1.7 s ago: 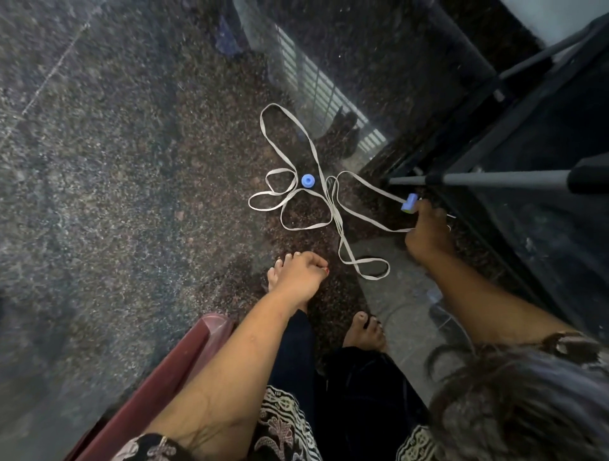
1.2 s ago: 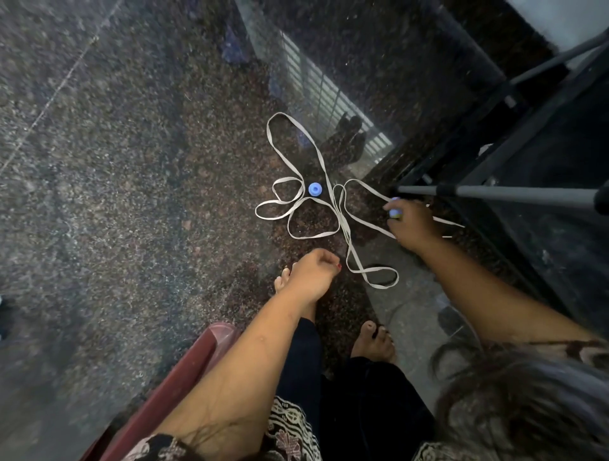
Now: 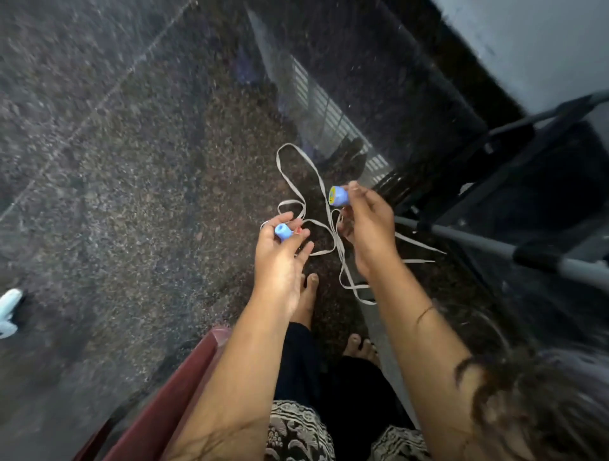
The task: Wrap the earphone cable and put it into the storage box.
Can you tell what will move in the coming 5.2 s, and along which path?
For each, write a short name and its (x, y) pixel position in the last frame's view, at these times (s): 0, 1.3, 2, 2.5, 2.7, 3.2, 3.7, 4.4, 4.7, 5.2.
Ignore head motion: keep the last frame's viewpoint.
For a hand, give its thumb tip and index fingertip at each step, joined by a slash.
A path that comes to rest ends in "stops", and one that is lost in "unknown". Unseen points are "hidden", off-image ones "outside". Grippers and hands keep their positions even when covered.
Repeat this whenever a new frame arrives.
small blue bottle: (285, 232) hidden hidden hidden hidden outside outside outside outside hidden
small blue bottle: (340, 196) hidden hidden outside outside outside outside outside outside hidden

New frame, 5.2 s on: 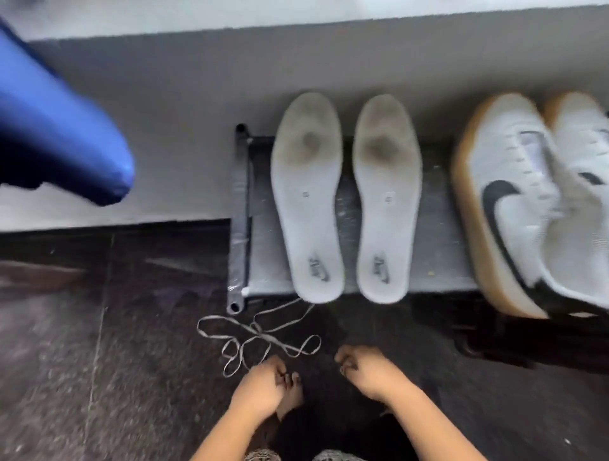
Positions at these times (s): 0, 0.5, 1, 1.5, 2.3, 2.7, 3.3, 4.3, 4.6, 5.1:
white flat shoelace: (281, 333) (281, 333) (281, 333) (282, 328) (265, 362) (343, 445) (380, 343) (337, 401) (336, 397) (340, 368)
left hand: (281, 382)/(286, 374) (239, 387)/(236, 383) (257, 380)/(256, 378) (250, 351)/(250, 347) (255, 352)/(263, 333) (342, 420)/(345, 409) (328, 360)/(346, 377) (321, 373)/(348, 381) (281, 347)/(300, 326) (336, 383)/(366, 388)
right hand: (342, 367)/(334, 363) (289, 364)/(285, 363) (293, 350)/(277, 335) (289, 327)/(283, 316) (271, 376)/(258, 367) outside (377, 330)/(383, 331) (326, 357)/(304, 361) (307, 382)/(305, 405) (352, 337)/(336, 332)

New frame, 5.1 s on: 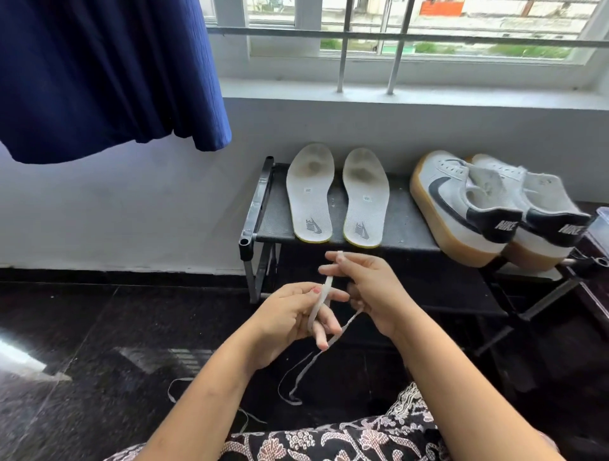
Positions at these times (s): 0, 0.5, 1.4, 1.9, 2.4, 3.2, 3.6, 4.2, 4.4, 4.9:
white flat shoelace: (325, 299) (293, 297) (318, 303) (302, 290) (289, 280) (301, 277) (281, 279) (297, 275) (281, 275) (303, 300)
left hand: (321, 289)/(347, 300) (269, 255)/(282, 239) (324, 282)/(342, 309) (294, 255)/(318, 284) (278, 249)/(297, 242) (295, 258)/(328, 263) (285, 262)/(298, 257) (288, 253)/(317, 257) (273, 248)/(290, 239) (308, 273)/(321, 294)
right hand: (335, 255)/(322, 255) (294, 299)/(299, 305) (315, 271)/(326, 295) (304, 297)/(296, 313) (299, 303)/(292, 312) (305, 266)/(308, 293) (294, 281)/(304, 307) (306, 275)/(313, 297) (290, 293)/(296, 316) (307, 270)/(311, 294)

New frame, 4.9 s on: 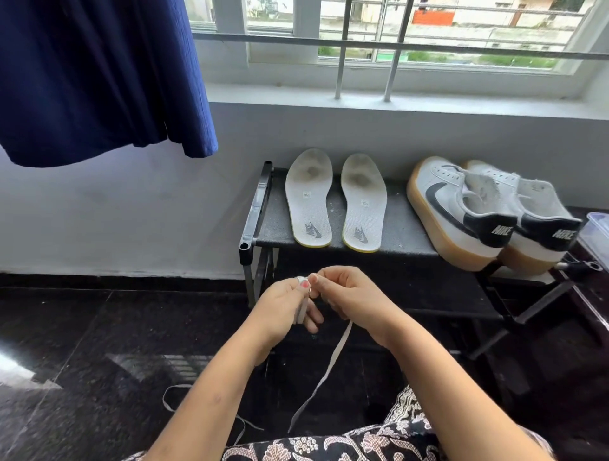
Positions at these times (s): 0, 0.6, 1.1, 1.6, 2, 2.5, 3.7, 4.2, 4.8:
white flat shoelace: (304, 304) (313, 302) (278, 282) (306, 303) (313, 298) (294, 278) (309, 301) (315, 321) (314, 308)
left hand: (308, 278)/(321, 298) (313, 277)/(332, 298) (272, 258)/(283, 249) (308, 275)/(327, 295) (309, 274)/(335, 295) (293, 256)/(313, 270) (314, 281)/(319, 308) (314, 303)/(324, 326) (318, 277)/(313, 308)
right hand: (308, 275)/(313, 298) (310, 271)/(317, 296) (291, 291)/(288, 312) (311, 268)/(317, 291) (315, 265)/(317, 283) (302, 277)/(310, 303) (307, 276)/(298, 282) (300, 295)/(290, 293) (317, 310)/(294, 305)

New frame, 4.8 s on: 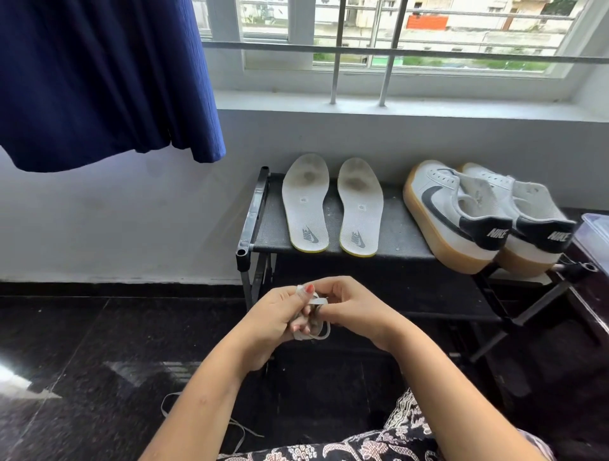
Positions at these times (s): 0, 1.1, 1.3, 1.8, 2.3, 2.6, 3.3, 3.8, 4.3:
white flat shoelace: (312, 314) (304, 294) (304, 295) (305, 297) (304, 295) (299, 291) (296, 283) (296, 289) (303, 294)
left hand: (315, 282)/(311, 313) (296, 267)/(305, 296) (297, 268)/(304, 298) (296, 268)/(302, 292) (301, 264)/(308, 286) (283, 262)/(306, 273) (279, 258)/(294, 271) (290, 264)/(297, 270) (300, 268)/(303, 276)
right hand: (315, 316)/(292, 311) (302, 309)/(285, 306) (292, 303)/(294, 304) (308, 272)/(295, 280) (310, 264)/(312, 286) (311, 263)/(315, 281) (326, 258)/(320, 271) (304, 270)/(308, 273) (303, 273)/(292, 275)

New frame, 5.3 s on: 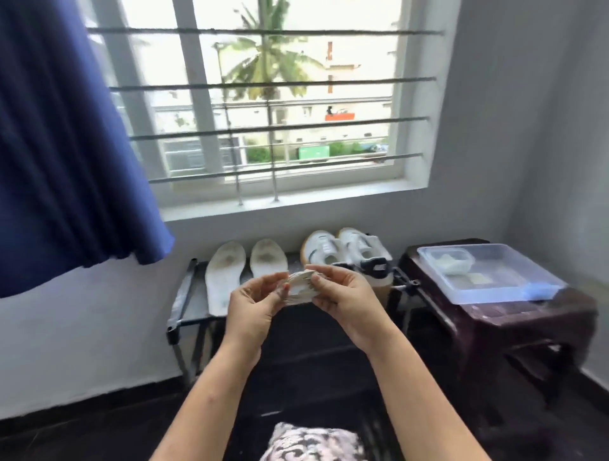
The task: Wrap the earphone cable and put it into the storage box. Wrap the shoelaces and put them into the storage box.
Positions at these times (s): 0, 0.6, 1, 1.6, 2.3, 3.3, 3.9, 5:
white flat shoelace: (301, 287) (470, 269) (465, 280) hidden hidden hidden hidden (428, 280)
white flat shoelace: (105, 457) (105, 457) (105, 457) (105, 457) (105, 457) (105, 457) (111, 422) (269, 328)
left hand: (290, 287)/(290, 275) (432, 286)/(432, 278) (428, 286)/(431, 284) (408, 286)/(419, 290) (194, 343)/(204, 344) outside (172, 460)/(174, 449) (290, 355)/(295, 331)
right hand: (311, 277)/(302, 270) (478, 266)/(472, 260) (469, 270)/(463, 273) (460, 270)/(452, 272) (231, 306)/(226, 308) outside (209, 460)/outside (283, 338)/(275, 336)

